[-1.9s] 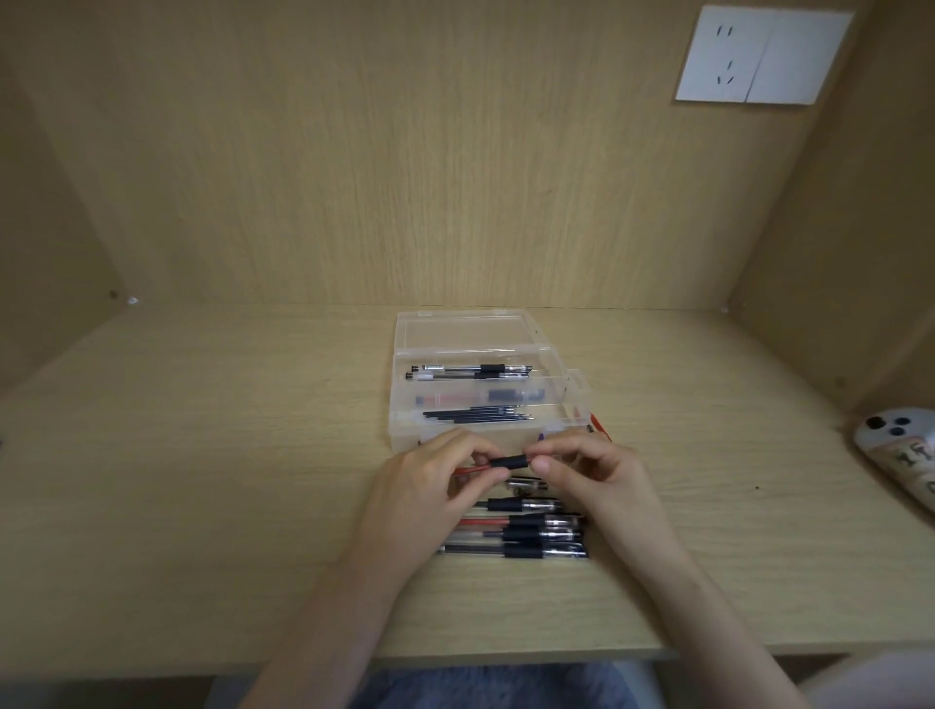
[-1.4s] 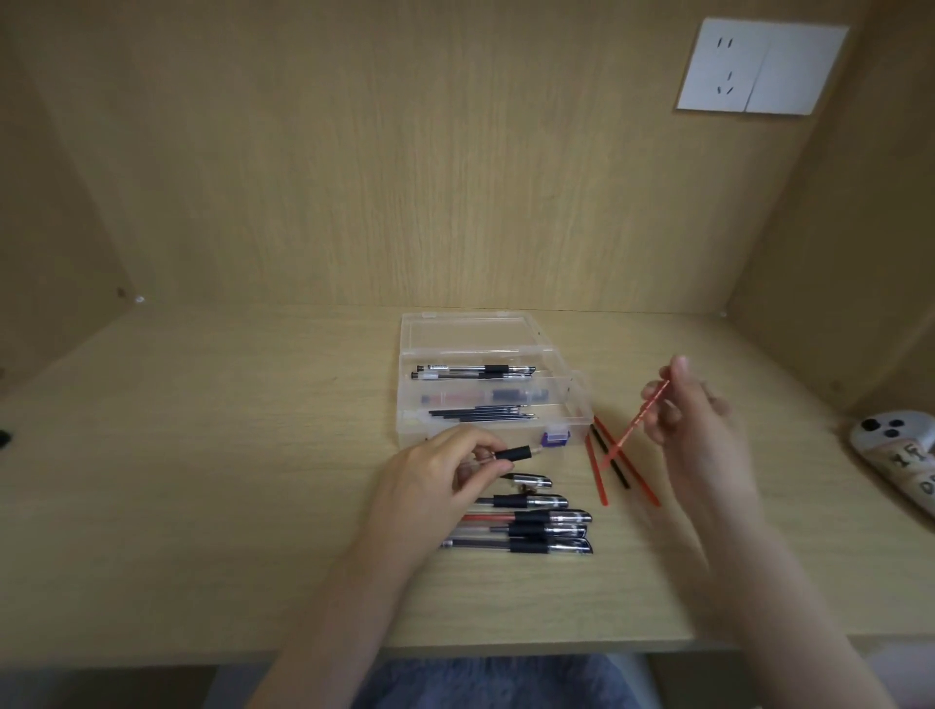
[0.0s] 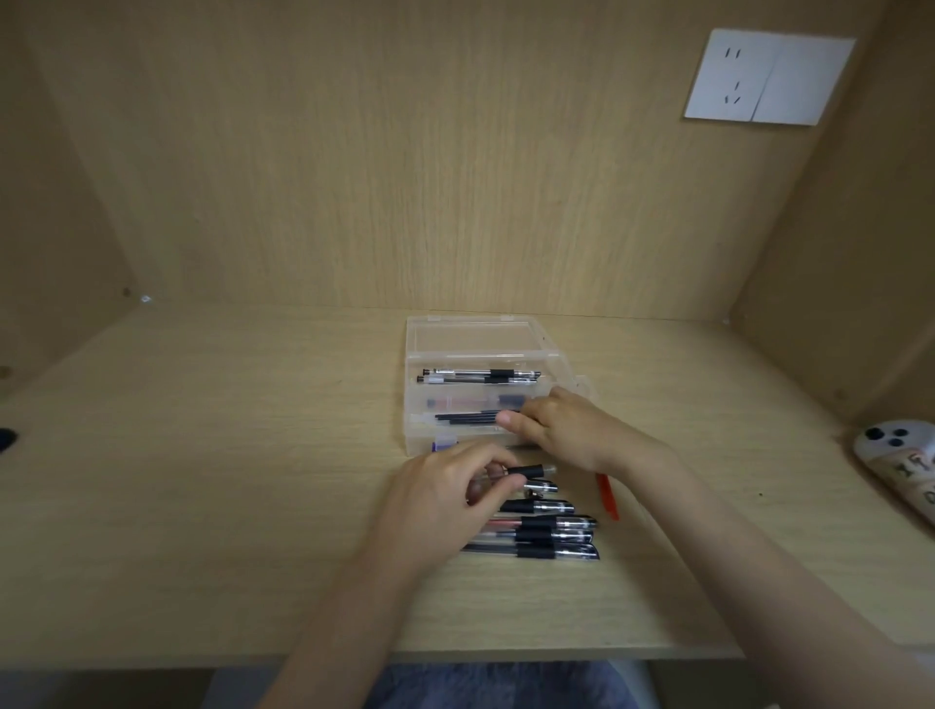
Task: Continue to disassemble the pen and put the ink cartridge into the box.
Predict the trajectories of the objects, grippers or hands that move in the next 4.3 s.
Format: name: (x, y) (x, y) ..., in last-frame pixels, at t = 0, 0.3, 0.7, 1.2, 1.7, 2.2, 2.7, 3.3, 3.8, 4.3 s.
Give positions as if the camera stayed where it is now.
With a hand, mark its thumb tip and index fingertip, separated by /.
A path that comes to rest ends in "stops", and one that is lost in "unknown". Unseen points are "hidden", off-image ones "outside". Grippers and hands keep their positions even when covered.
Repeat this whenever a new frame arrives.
clear gel pen with black grip: (505, 472) (503, 470) (497, 460) (486, 437) (488, 439) (490, 441) (488, 447) stops
black ink refill: (479, 420) (485, 419) (520, 405) (564, 393) (576, 394) (580, 399) (512, 433) hidden hidden hidden
silver cone pen tip: (533, 494) (533, 494) (533, 494) (533, 494) (533, 494) (533, 494) (533, 494) (528, 492) (526, 486) (530, 451)
left hand: (526, 477)/(519, 469) (524, 477)/(522, 465) (513, 464)/(511, 456) (486, 442)/(516, 403) (483, 443)/(519, 404) (483, 444)/(523, 403) (501, 453)/(513, 418) (504, 455)/(510, 431) stops
right hand: (499, 418)/(527, 444) (498, 428)/(512, 435) (550, 385)/(542, 378) (613, 360)/(584, 370) (632, 355)/(608, 372) (635, 363)/(611, 381) (536, 427)/(522, 428) (523, 494)/(520, 487) (516, 492)/(511, 484) (528, 462)/(526, 459)

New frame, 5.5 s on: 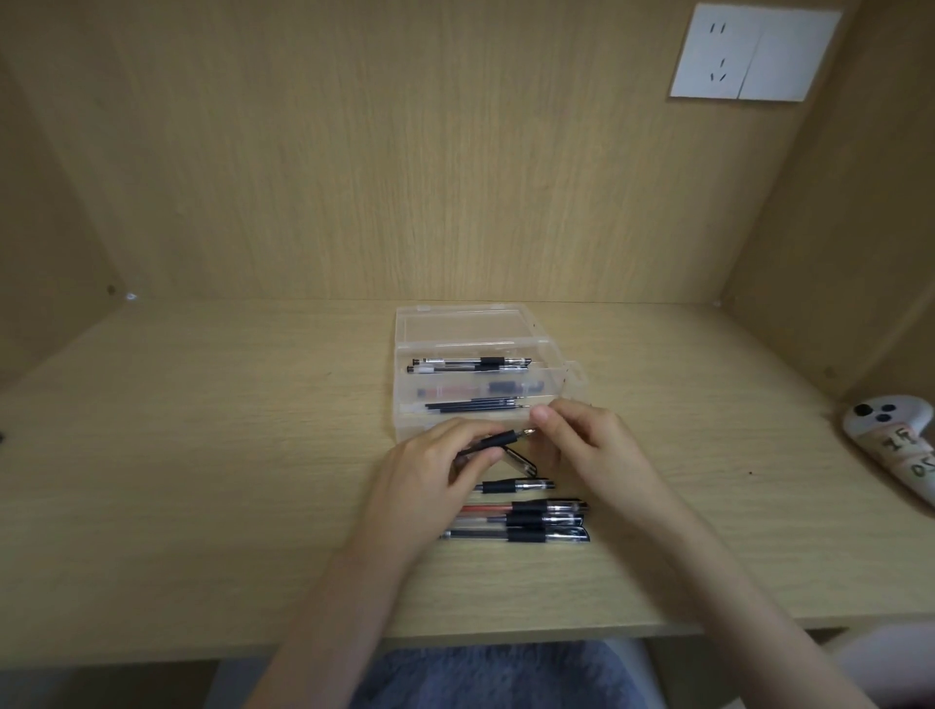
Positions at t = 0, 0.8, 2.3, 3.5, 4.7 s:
clear gel pen with black grip: (482, 444) (482, 447) (479, 430) (471, 414) (474, 364)
clear pen cap with black clip: (522, 462) (522, 462) (555, 414) (519, 395) hidden
left hand: (501, 452)/(511, 426) (501, 445)/(505, 435) (486, 436)/(493, 415) (475, 422)/(481, 401) (506, 483)/(513, 462)
right hand: (528, 412)/(523, 437) (530, 421)/(521, 426) (569, 416)/(564, 408) (563, 415)/(543, 417) (519, 463)/(517, 471)

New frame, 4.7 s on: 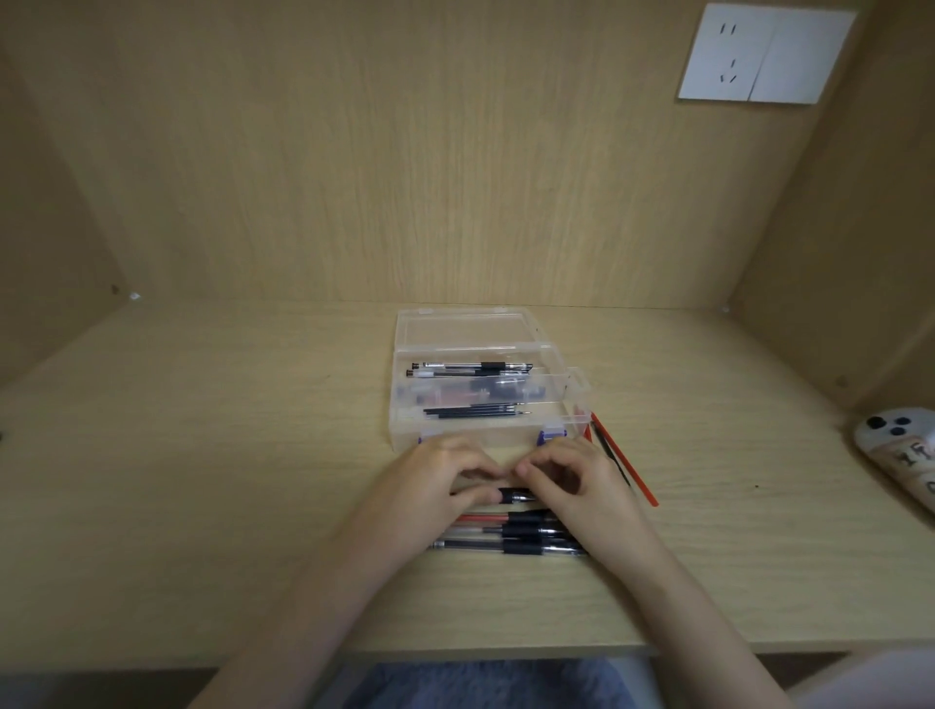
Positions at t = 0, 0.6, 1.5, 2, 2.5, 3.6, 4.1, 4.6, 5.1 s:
clear gel pen with black grip and black ink: (492, 496) (465, 462) (439, 464) (456, 464) (465, 467) (474, 463) (469, 443) (472, 451) (483, 470)
clear pen cap with black clip: (530, 496) (519, 462) (536, 442) (516, 488) stops
silver cone pen tip: hidden hidden (499, 455) (517, 458) (529, 465) (538, 458) (554, 439) (527, 480) (544, 495)
black ink refill with clear end: hidden hidden hidden hidden hidden hidden (523, 423) (523, 435) (531, 459)
left hand: (503, 492)/(510, 470) (525, 474)/(521, 449) (513, 458)/(478, 465) (497, 469)/(493, 452) (511, 475)/(513, 454) (500, 464)/(495, 462) (485, 455)/(478, 436) (491, 462)/(484, 444) (506, 481)/(500, 463)
right hand: (516, 471)/(514, 480) (521, 461)/(515, 453) (536, 452)/(536, 445) (511, 473)/(510, 457) (518, 475)/(523, 462) (525, 469)/(531, 453) (550, 439)/(549, 436) (514, 489)/(518, 475) (532, 469)/(526, 454)

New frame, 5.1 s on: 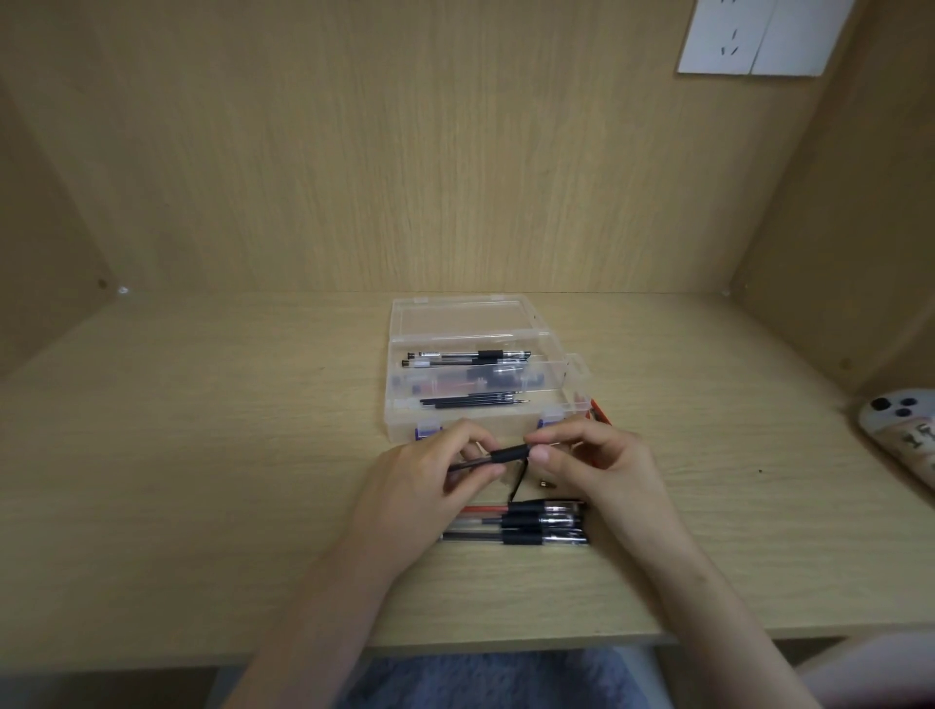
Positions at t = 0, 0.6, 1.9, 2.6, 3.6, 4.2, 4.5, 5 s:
clear gel pen with black grip and black ink: (481, 460) (486, 458) (480, 453) (474, 442) (467, 436) stops
black ink refill with clear end: (530, 449) (618, 418) (571, 451) (571, 451) (571, 451) (571, 451) (571, 451) hidden
black ink refill: hidden (471, 398) (466, 398) (482, 374) (578, 393) (577, 397) (539, 408) (509, 421)
left hand: (505, 471)/(499, 453) (504, 472)/(496, 454) (499, 462)/(492, 450) (493, 451)/(485, 438) (485, 443)/(482, 426) stops
right hand: (531, 458)/(525, 443) (641, 342)/(638, 368) (506, 393)/(496, 398) (525, 373)/(515, 365) (632, 367)/(617, 369) (631, 368)/(614, 373) (580, 383)/(556, 384) (521, 459)/(514, 451)

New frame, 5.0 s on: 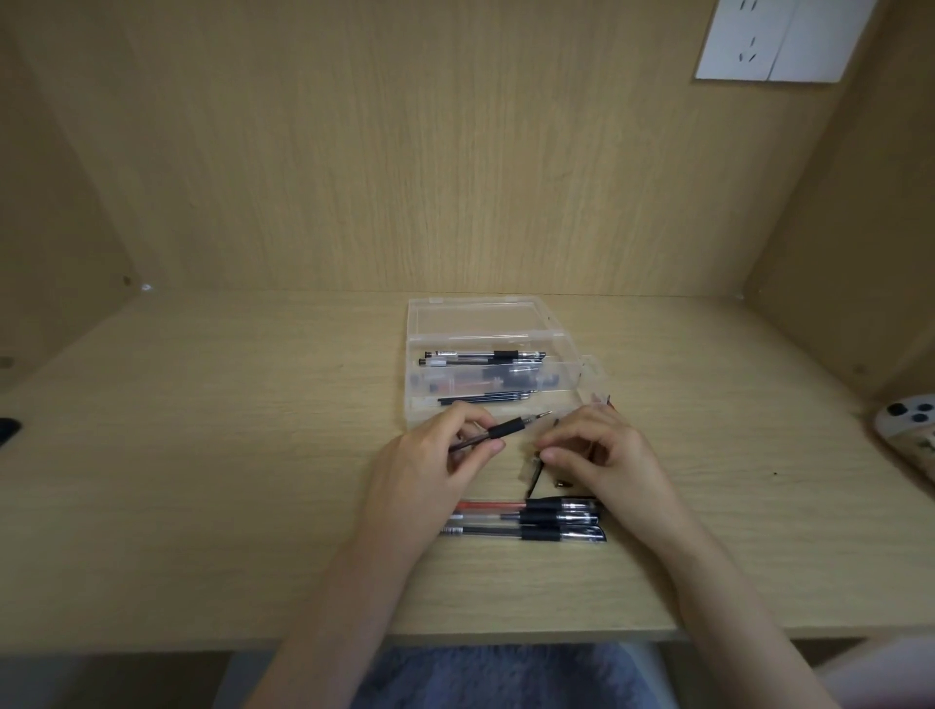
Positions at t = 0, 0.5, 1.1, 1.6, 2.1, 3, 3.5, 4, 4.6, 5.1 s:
clear gel pen with black grip and black ink: (485, 436) (488, 438) (490, 446) (491, 446) (495, 449) (490, 429) (487, 432) (497, 440) (508, 443) (484, 338)
clear pen cap with black clip: (533, 472) (533, 472) (533, 472) (533, 472) (533, 472) (533, 472) (552, 433) (554, 432) (552, 436) (519, 336)
silver cone pen tip: (562, 482) (558, 462) (548, 430) (540, 436) (544, 433) (541, 411) (540, 417) hidden hidden hidden
left hand: (505, 445)/(497, 428) (508, 451)/(500, 432) (511, 456)/(502, 440) (515, 453)/(511, 435) (517, 443)/(519, 412) (503, 435)/(496, 416) (502, 443)/(496, 419) (508, 449)/(505, 430) (508, 451)/(506, 437) (476, 342)/(483, 335)
right hand: (539, 457)/(532, 449) (554, 470)/(554, 461) (541, 437)/(538, 428) (537, 434)/(538, 437) (542, 423)/(544, 447) (546, 438)/(529, 429) (562, 431)/(550, 415) (560, 430)/(545, 418) (552, 436)/(540, 423) (565, 413)/(542, 429)

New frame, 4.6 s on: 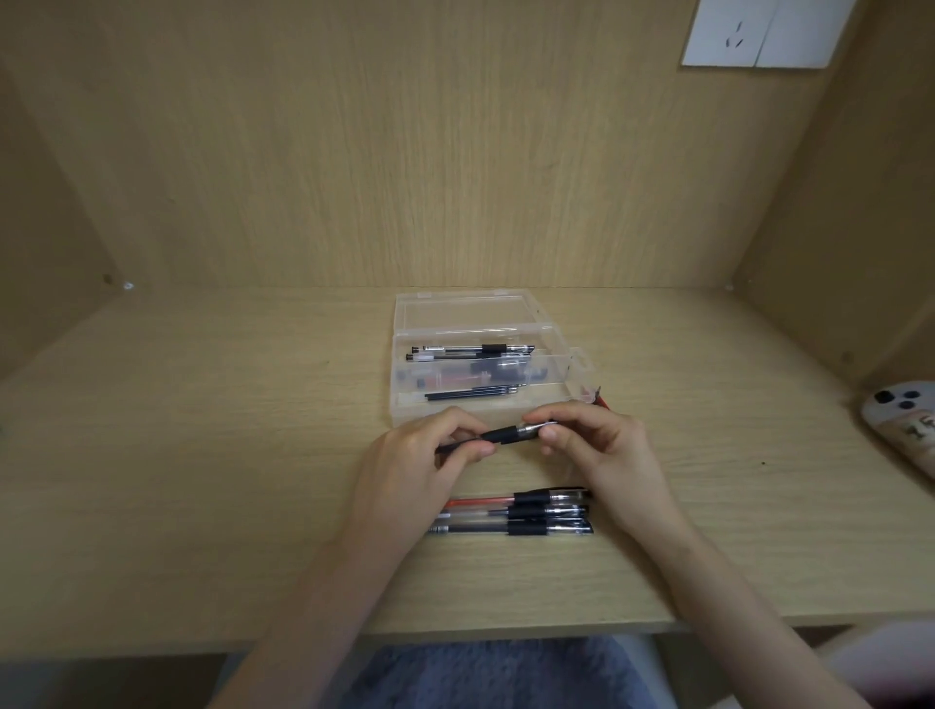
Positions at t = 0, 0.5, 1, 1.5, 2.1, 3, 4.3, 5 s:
clear gel pen with black grip and black ink: (479, 439) (463, 331) (482, 347) stops
clear pen cap with black clip: (536, 430) (505, 330) (520, 349) stops
clear gel pen with black grip and red ink: (494, 500) (494, 500) (494, 500) (485, 479) (464, 448) (436, 449) (460, 455) (460, 455)
clear pen cap with black clip: (568, 494) (568, 494) (568, 494) (547, 487) (538, 438) (506, 465) (522, 481) (522, 481)
silver cone pen tip: hidden hidden hidden hidden hidden (501, 437) (523, 448) (516, 451)
left hand: (493, 445)/(490, 432) (461, 336)/(468, 329) (504, 373)/(519, 370) (509, 489)/(510, 475) (527, 454)/(508, 440) (491, 454)/(485, 436) (497, 464)/(490, 450) (499, 464)/(491, 450)
right hand: (537, 430)/(524, 417) (550, 407)/(527, 423) (547, 409)/(526, 428) (546, 412)/(527, 434) (515, 446)/(509, 439) (506, 459)/(504, 432) (510, 460)/(513, 429) (509, 459)/(506, 439)

